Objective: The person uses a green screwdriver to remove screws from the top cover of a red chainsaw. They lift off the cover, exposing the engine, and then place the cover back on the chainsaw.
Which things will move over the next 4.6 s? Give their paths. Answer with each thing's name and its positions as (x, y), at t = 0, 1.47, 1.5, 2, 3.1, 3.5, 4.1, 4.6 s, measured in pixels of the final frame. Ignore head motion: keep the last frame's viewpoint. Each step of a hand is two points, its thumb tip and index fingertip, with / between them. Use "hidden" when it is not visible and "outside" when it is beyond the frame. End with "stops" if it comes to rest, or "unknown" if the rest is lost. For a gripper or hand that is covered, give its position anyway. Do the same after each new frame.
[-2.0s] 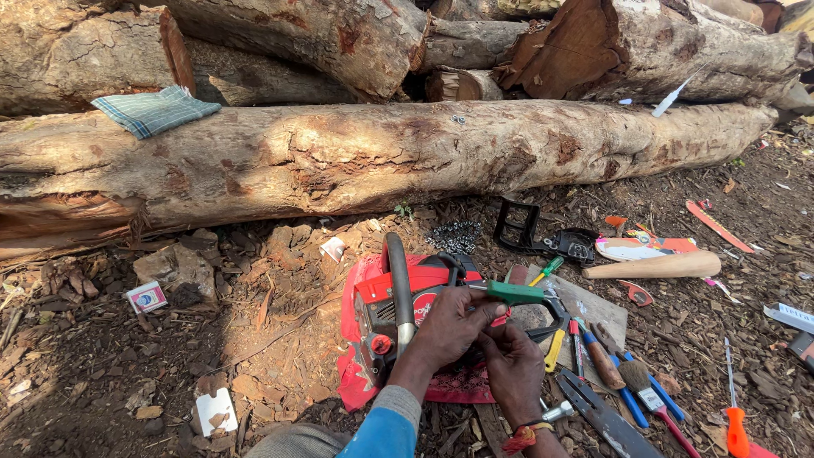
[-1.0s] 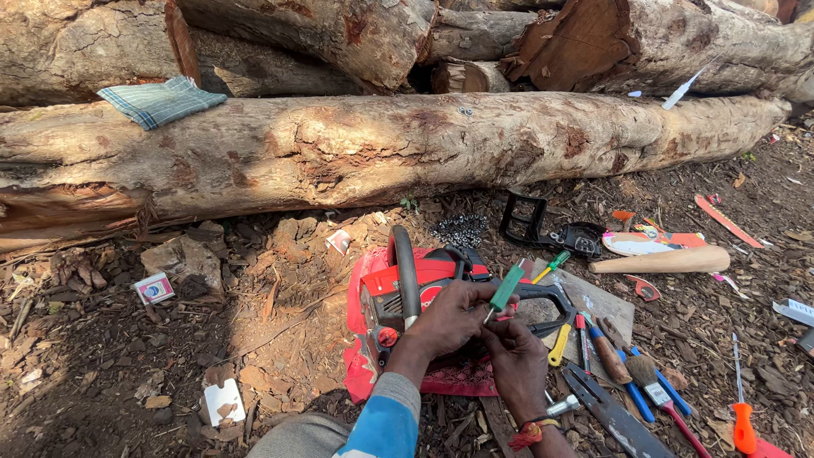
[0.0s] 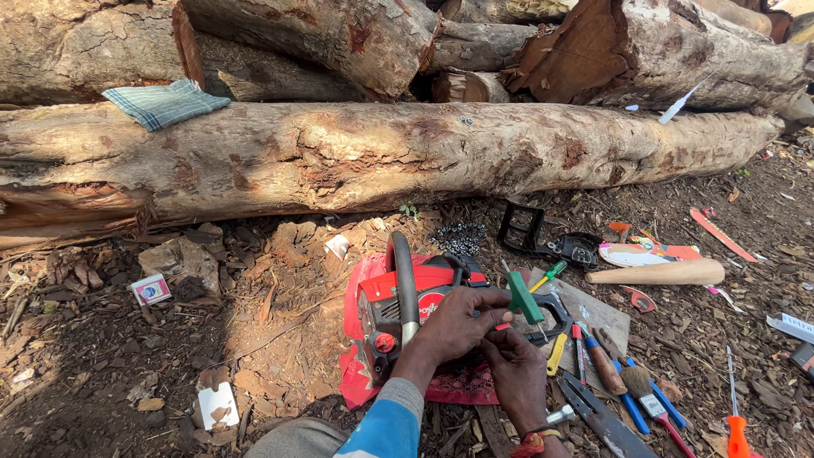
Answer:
green T-handle screwdriver: (523, 300) (508, 305) (507, 301) (503, 285) (486, 234) (501, 232) (523, 243) (505, 247)
left hand: (514, 316)/(515, 297) (499, 339)/(493, 320) (499, 338)/(494, 318) (500, 315)/(498, 306) (478, 259)/(480, 255) (482, 276)/(481, 266) (457, 292)/(475, 268) (483, 287)/(479, 294)
right hand: (482, 344)/(487, 344) (484, 343)/(488, 339) (484, 343)/(488, 338) (497, 346)/(490, 330) (479, 226)/(475, 217) (482, 226)/(494, 219) (510, 240)/(524, 248) (482, 239)/(504, 238)

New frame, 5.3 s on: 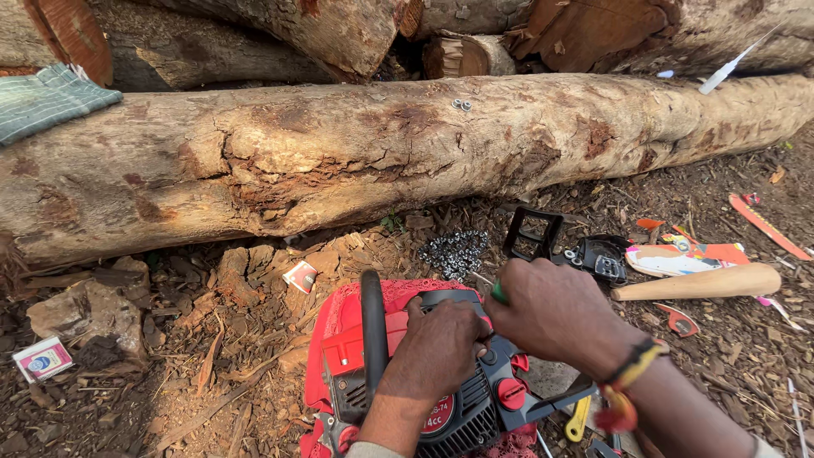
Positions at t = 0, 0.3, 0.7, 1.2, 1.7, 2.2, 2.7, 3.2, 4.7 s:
green T-handle screwdriver: (500, 294) (494, 276) (502, 288) (483, 326) (503, 289) (510, 296) (517, 300) stops
left hand: (484, 345)/(479, 340) (490, 362)/(461, 322) (488, 351)/(473, 342) (493, 339)/(479, 318) (486, 338)/(465, 344) (500, 334)/(492, 319) (508, 323)/(499, 321) (506, 323)/(495, 322) (499, 336)/(488, 334)
right hand: (484, 296)/(515, 302) (468, 279)/(502, 291) (474, 293)/(492, 301) (460, 324)/(482, 310) (490, 306)/(514, 232) (537, 323)/(498, 299) (581, 346)/(532, 345) (514, 282)/(500, 282) (545, 270)/(531, 279)

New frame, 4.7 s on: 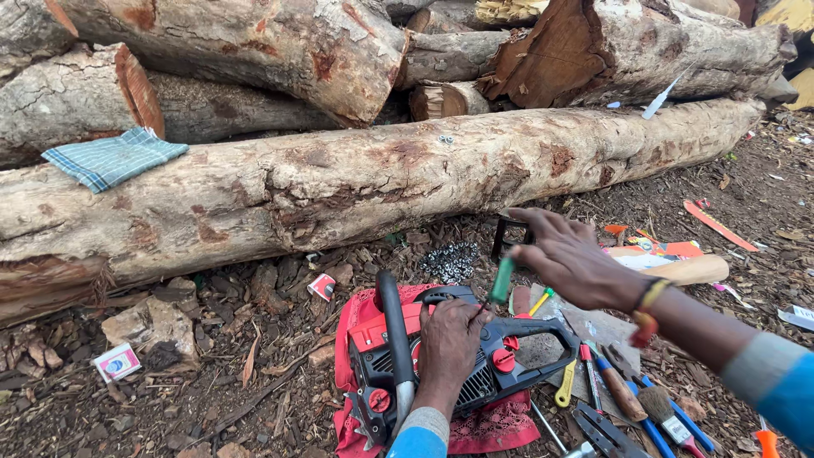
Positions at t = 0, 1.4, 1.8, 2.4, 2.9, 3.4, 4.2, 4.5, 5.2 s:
green T-handle screwdriver: (501, 281) (483, 285) (480, 286) (490, 280) (484, 284) (479, 280) (479, 283) (493, 280) (498, 291)
left hand: (491, 317)/(482, 319) (474, 320)/(466, 321) (466, 318)/(460, 316) (471, 320)/(459, 318) (470, 321)/(465, 314) (474, 318)/(469, 307) (468, 317)/(468, 309) (476, 318)/(457, 316) (471, 322)/(461, 313)
right hand: (517, 252)/(510, 266) (468, 316)/(476, 313) (466, 322)/(471, 307) (470, 320)/(471, 306) (471, 319)/(468, 303) (475, 315)/(475, 296) (469, 314)/(478, 292) (463, 320)/(473, 292) (464, 318)/(466, 293)

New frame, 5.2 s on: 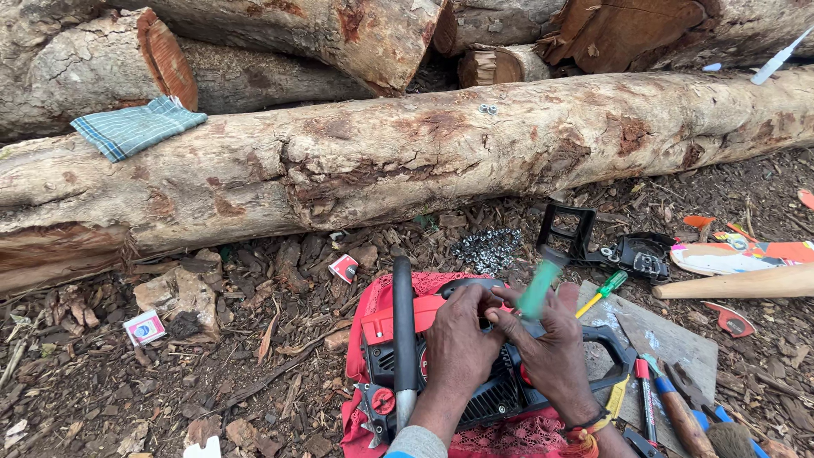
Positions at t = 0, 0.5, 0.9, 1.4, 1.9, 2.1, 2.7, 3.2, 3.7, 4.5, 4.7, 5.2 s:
green T-handle screwdriver: (537, 290) (510, 289) (522, 281) (525, 269) (543, 295) (538, 322) (564, 349) (531, 329) (528, 318) (466, 329) (455, 340) (435, 354)
left hand: (502, 322)/(490, 311) (508, 323)/(494, 304) (504, 315)/(499, 301) (506, 316)/(501, 303) (523, 372)/(521, 360) (515, 387)/(514, 371) (526, 400)/(501, 379) (524, 387)/(510, 369) (533, 382)/(518, 369) (449, 397)/(447, 377) (441, 397)/(437, 373) (433, 405)/(426, 373)
right hand: (493, 318)/(498, 289) (492, 321)/(496, 296) (498, 316)/(500, 304) (506, 312)/(505, 295) (524, 349)/(525, 344) (522, 370)/(525, 362) (518, 380)/(522, 352) (520, 375)/(524, 368) (540, 372)/(534, 347) (478, 360)/(477, 325) (466, 376)/(467, 345) (442, 392)/(448, 374)

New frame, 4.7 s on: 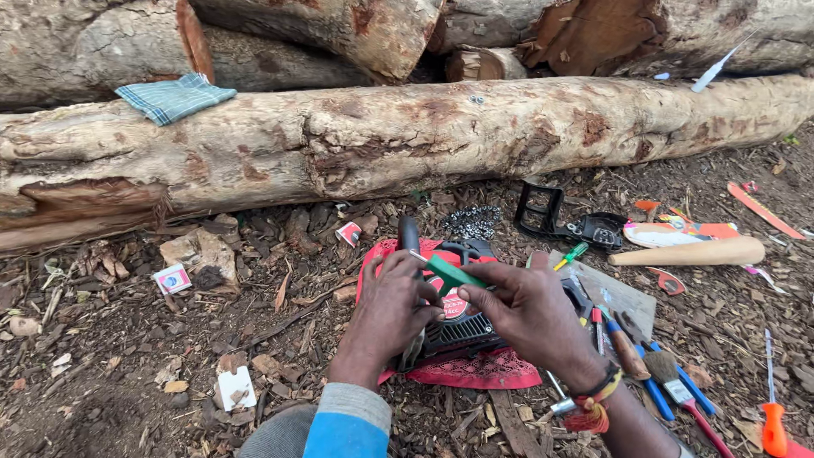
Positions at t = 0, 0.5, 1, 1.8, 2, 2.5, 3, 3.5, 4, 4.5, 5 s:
green T-handle screwdriver: (453, 276) (437, 287) (443, 285) (436, 290) (453, 290) (456, 286) (451, 218) (411, 222) (414, 225) (417, 232) (399, 226)
left hand: (439, 325)/(436, 307) (433, 332)/(426, 308) (436, 333)/(429, 310) (440, 325)/(433, 276) (441, 329)/(432, 309) (447, 325)/(431, 299) (439, 262)/(436, 251) (402, 251)/(405, 243) (400, 255)/(404, 248) (409, 262)/(399, 258) (405, 254)/(399, 251)
right hand: (463, 296)/(463, 277) (447, 305)/(449, 294) (459, 305)/(462, 290) (460, 294)/(447, 256) (493, 290)/(503, 217) (457, 319)/(456, 292) (439, 256)/(436, 240) (413, 252)/(414, 241) (422, 263)/(418, 252) (439, 255)/(436, 235) (436, 291)/(437, 245)

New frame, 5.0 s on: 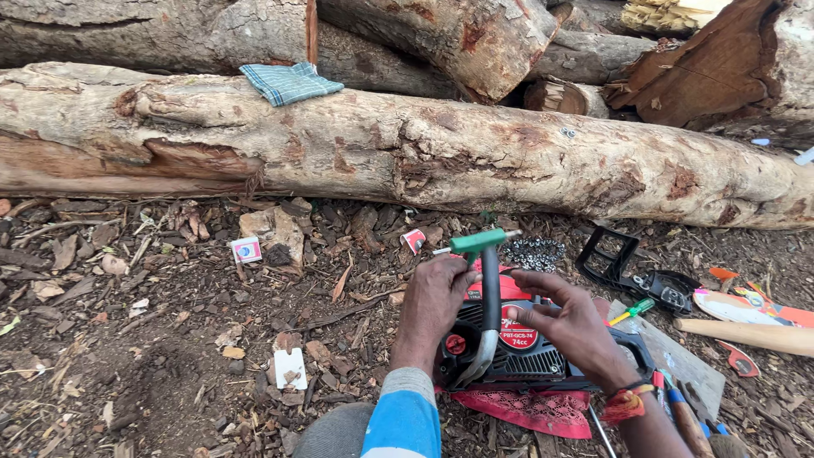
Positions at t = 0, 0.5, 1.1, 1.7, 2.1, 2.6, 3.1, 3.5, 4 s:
green T-handle screwdriver: (477, 246) (466, 211) (492, 218) (469, 208) (470, 207) (511, 188) (655, 361) (645, 361) (638, 355)
black chainsaw starter cover with red label: (516, 340) (510, 340) (514, 338) (519, 334) (534, 325) (673, 363) (750, 407) (721, 391) (697, 391)
left hand: (478, 275)/(470, 270) (472, 245)/(465, 253) (491, 253)/(484, 259) (473, 242)/(463, 253) (475, 241)/(464, 253) (518, 230)/(511, 245) (662, 408)/(652, 414) (657, 403)/(645, 392) (666, 403)/(648, 391)
right hand: (503, 320)/(509, 272) (519, 392)/(499, 299) (515, 392)/(497, 295) (524, 390)/(500, 291) (541, 382)/(509, 276) (667, 425)/(662, 308) outside/(760, 369) (713, 441)/(732, 363) (678, 431)/(707, 365)

